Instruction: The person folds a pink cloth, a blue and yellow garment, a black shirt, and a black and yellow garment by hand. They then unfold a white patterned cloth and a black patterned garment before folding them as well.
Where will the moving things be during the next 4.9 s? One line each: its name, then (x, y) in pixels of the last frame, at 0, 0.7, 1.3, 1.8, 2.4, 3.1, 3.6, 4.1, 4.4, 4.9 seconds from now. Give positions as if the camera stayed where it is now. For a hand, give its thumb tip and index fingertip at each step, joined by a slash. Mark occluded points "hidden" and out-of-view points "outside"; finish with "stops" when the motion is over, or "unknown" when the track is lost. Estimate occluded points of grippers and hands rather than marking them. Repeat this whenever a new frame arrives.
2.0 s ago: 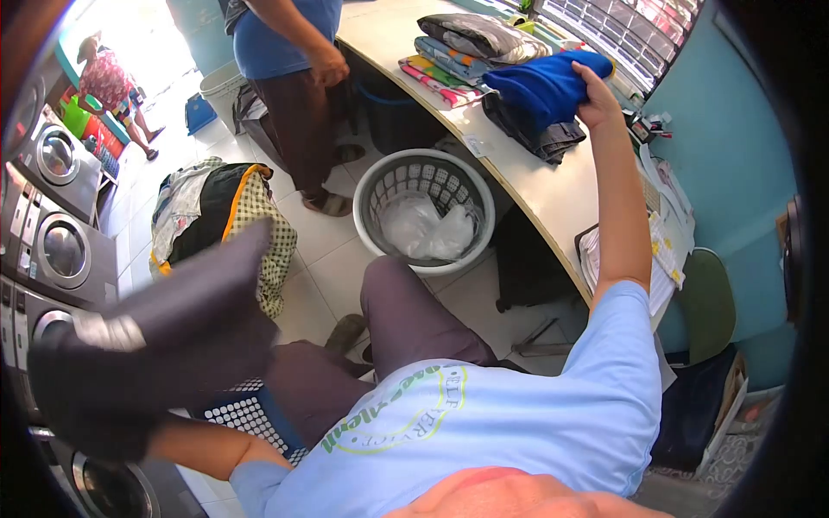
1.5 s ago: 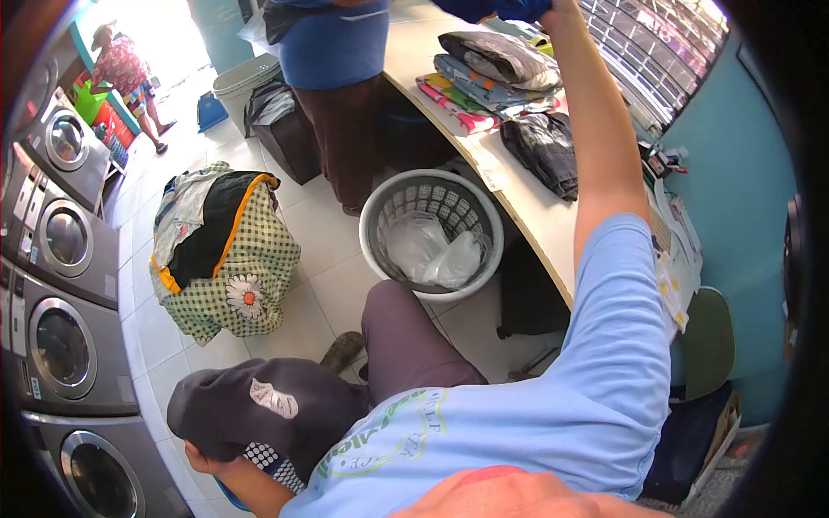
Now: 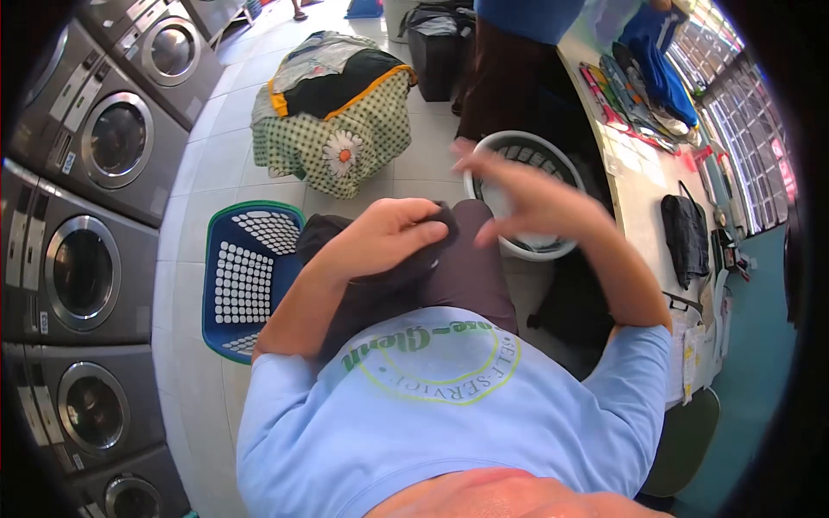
black printed T-shirt: (382, 265) (361, 152) (382, 120) (377, 105) (376, 190) (392, 256) (387, 238) (384, 134) (389, 114) (378, 99)
left hand: (437, 232)/(440, 231) (255, 165)/(255, 145) (223, 114)/(222, 105) (176, 82)/(185, 84) (493, 374)/(534, 340) (294, 271)/(295, 277) (273, 253)/(270, 254) (222, 110)/(226, 101) (216, 82)/(225, 78) (199, 62)/(203, 58)
right hand: (483, 234)/(460, 161) outside outside (553, 1)/outside (517, 70)/(507, 68) (509, 311)/(518, 302) (582, 216)/(577, 208) (639, 61)/(627, 48) (635, 47)/(625, 34) (628, 35)/(619, 22)

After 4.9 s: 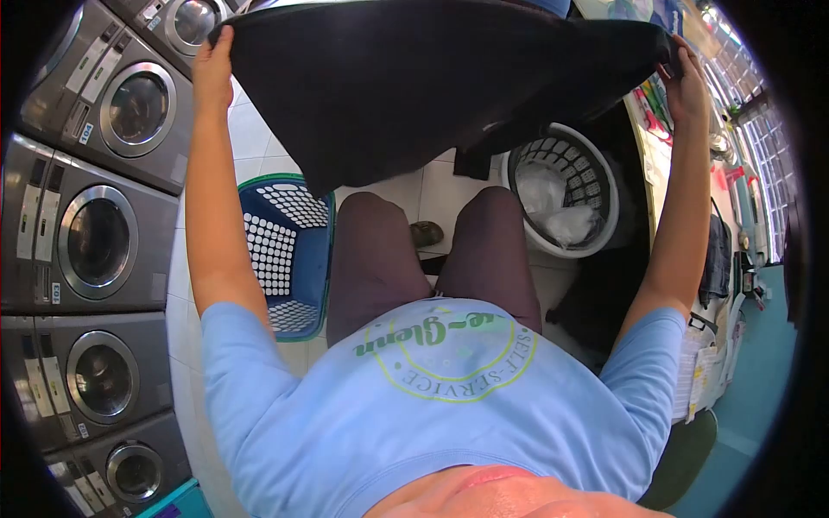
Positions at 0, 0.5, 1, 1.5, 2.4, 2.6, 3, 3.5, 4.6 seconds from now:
black printed T-shirt: (427, 80) (440, 220) (435, 228) (438, 231) (428, 214) (428, 242) (426, 236) (444, 247) (426, 247)
left hand: (229, 29)/(234, 25) (190, 265)/(203, 256) (304, 243)/(326, 246) (311, 245)/(330, 248) (271, 233)/(279, 229) (294, 256)/(301, 261) (264, 235)/(265, 235) (422, 203)/(421, 198) (331, 235)/(336, 223)
right hand: (683, 49)/(674, 34) (695, 346)/(696, 338) (565, 228)/(546, 242) (533, 263)/(539, 236) (601, 267)/(593, 244) (572, 276)/(569, 265) (591, 255)/(594, 238) (545, 302)/(546, 295) (526, 243)/(531, 227)

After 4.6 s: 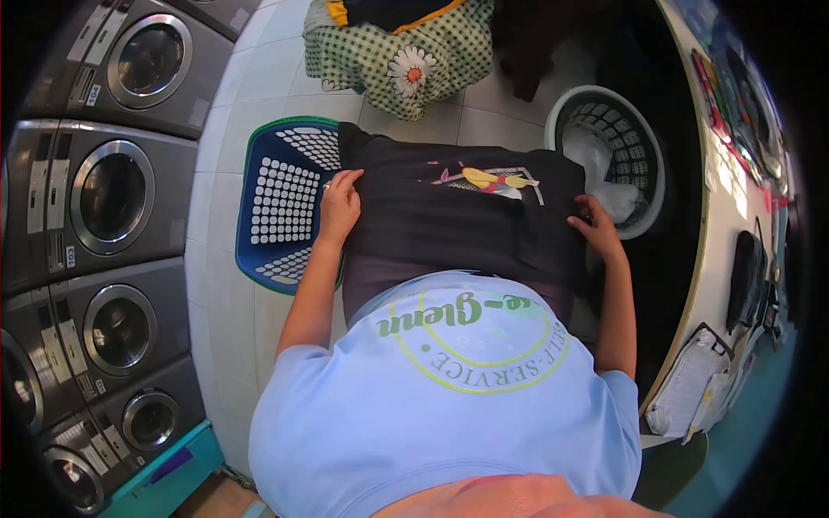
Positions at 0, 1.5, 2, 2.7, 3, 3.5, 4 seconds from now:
black printed T-shirt: (460, 210) (456, 199) (447, 183) (453, 183) (455, 196) (474, 216) (466, 215)
left hand: (354, 189)/(360, 175) (347, 127)/(341, 135) (308, 112)/(308, 117) (299, 108)/(300, 110) (272, 169)/(274, 167) (457, 189)/(461, 183) (439, 168)/(441, 153)
right hand: (570, 220)/(577, 203) (551, 159)/(555, 166) (568, 132)/(575, 142) (584, 122)/(587, 111) (619, 203)/(619, 188) (589, 226)/(594, 214) (584, 214)/(590, 199)

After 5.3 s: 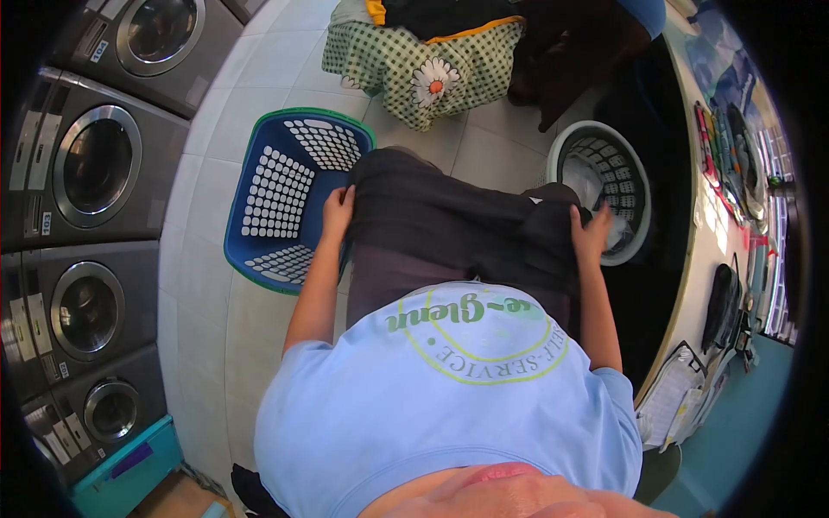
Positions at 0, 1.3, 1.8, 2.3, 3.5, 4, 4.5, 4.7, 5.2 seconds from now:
black printed T-shirt: (460, 223) (489, 219) (503, 150) (442, 188) (467, 210) (464, 213) (544, 220) (561, 235) (554, 236)
left hand: (354, 186)/(347, 189) (359, 129)/(372, 135) (301, 53)/(314, 52) (238, 128)/(248, 114) (387, 187)/(377, 151) (350, 194)/(353, 205) (531, 221)/(537, 192) (542, 217)/(550, 185) (549, 186)/(545, 156)
right hand: (574, 206)/(606, 203) (622, 234)/(604, 223) (678, 189)/(656, 178) (627, 209)/(612, 185) (585, 225)/(588, 210) (502, 254)/(505, 222) (611, 210)/(569, 205) (611, 216)/(579, 210) (592, 198)/(613, 182)

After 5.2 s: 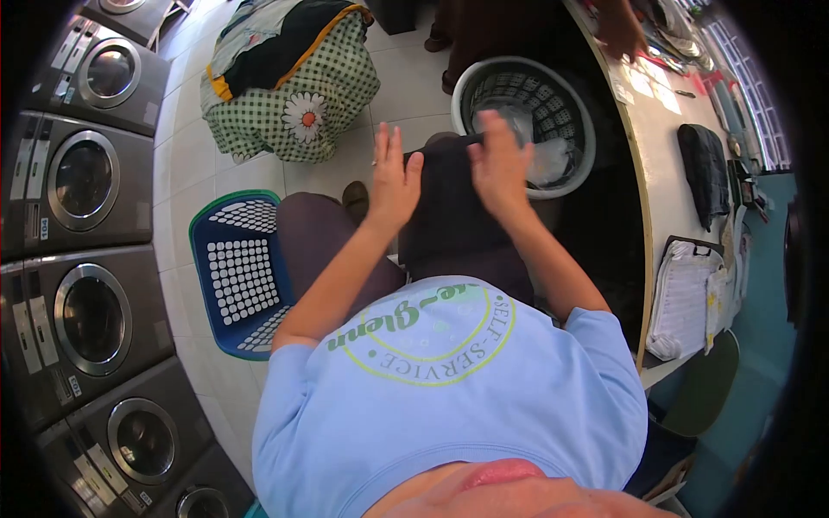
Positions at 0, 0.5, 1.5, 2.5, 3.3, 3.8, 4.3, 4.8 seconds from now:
black printed T-shirt: (451, 207) (454, 204) (478, 212) (456, 200) (535, 121) (667, 146) (665, 137) (665, 137)
left hand: (421, 162)/(404, 135) (414, 185)/(418, 192) (453, 248)/(469, 237) (410, 218)/(423, 214) (387, 195)/(392, 196) (392, 200)/(392, 199) (300, 191)/(293, 186) (288, 189)/(283, 185)
right hand: (472, 147)/(486, 116) (486, 151)/(481, 143) (636, 81)/(650, 70) (560, 146)/(558, 115) (590, 116)/(589, 94) (687, 169)/(714, 178) (627, 180)/(661, 137) (643, 184)/(663, 141)

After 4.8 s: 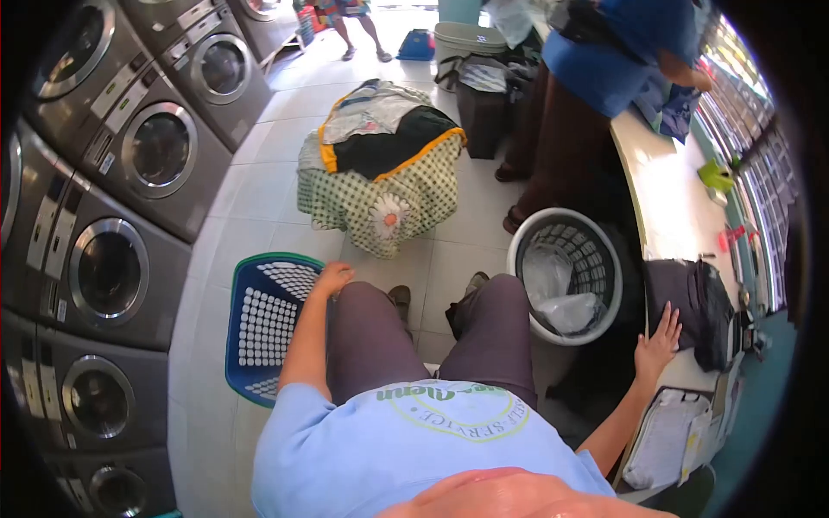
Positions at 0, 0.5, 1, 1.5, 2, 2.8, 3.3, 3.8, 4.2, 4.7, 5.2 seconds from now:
laundry pile with green checked daisy cloth: (381, 166) (380, 168) (380, 163) (378, 203) (385, 207) stops
white patterned cloth: (367, 114) (367, 114) (367, 114) (367, 114) (367, 114) (366, 146) (457, 310) (463, 270) (463, 280) (455, 243) (461, 165)
left hand: (354, 273)/(348, 267) (359, 197)/(349, 215) (363, 193)/(367, 200) (362, 247)/(371, 246) (356, 221)/(342, 212) (390, 153)/(390, 153) (458, 279)/(454, 275) (444, 320)/(447, 318) (376, 274)/(434, 258) (395, 262)/(400, 243) (372, 141)/(400, 127)
right hand: (649, 341)/(673, 306) (649, 334)/(669, 299) (648, 329)/(668, 296) (649, 332)/(669, 299) (644, 323)/(670, 302) (608, 291)/(617, 276) (488, 272)/(488, 262) (520, 255)/(479, 254) (545, 254)/(523, 236) (498, 302)/(506, 291) (530, 237)/(533, 223)

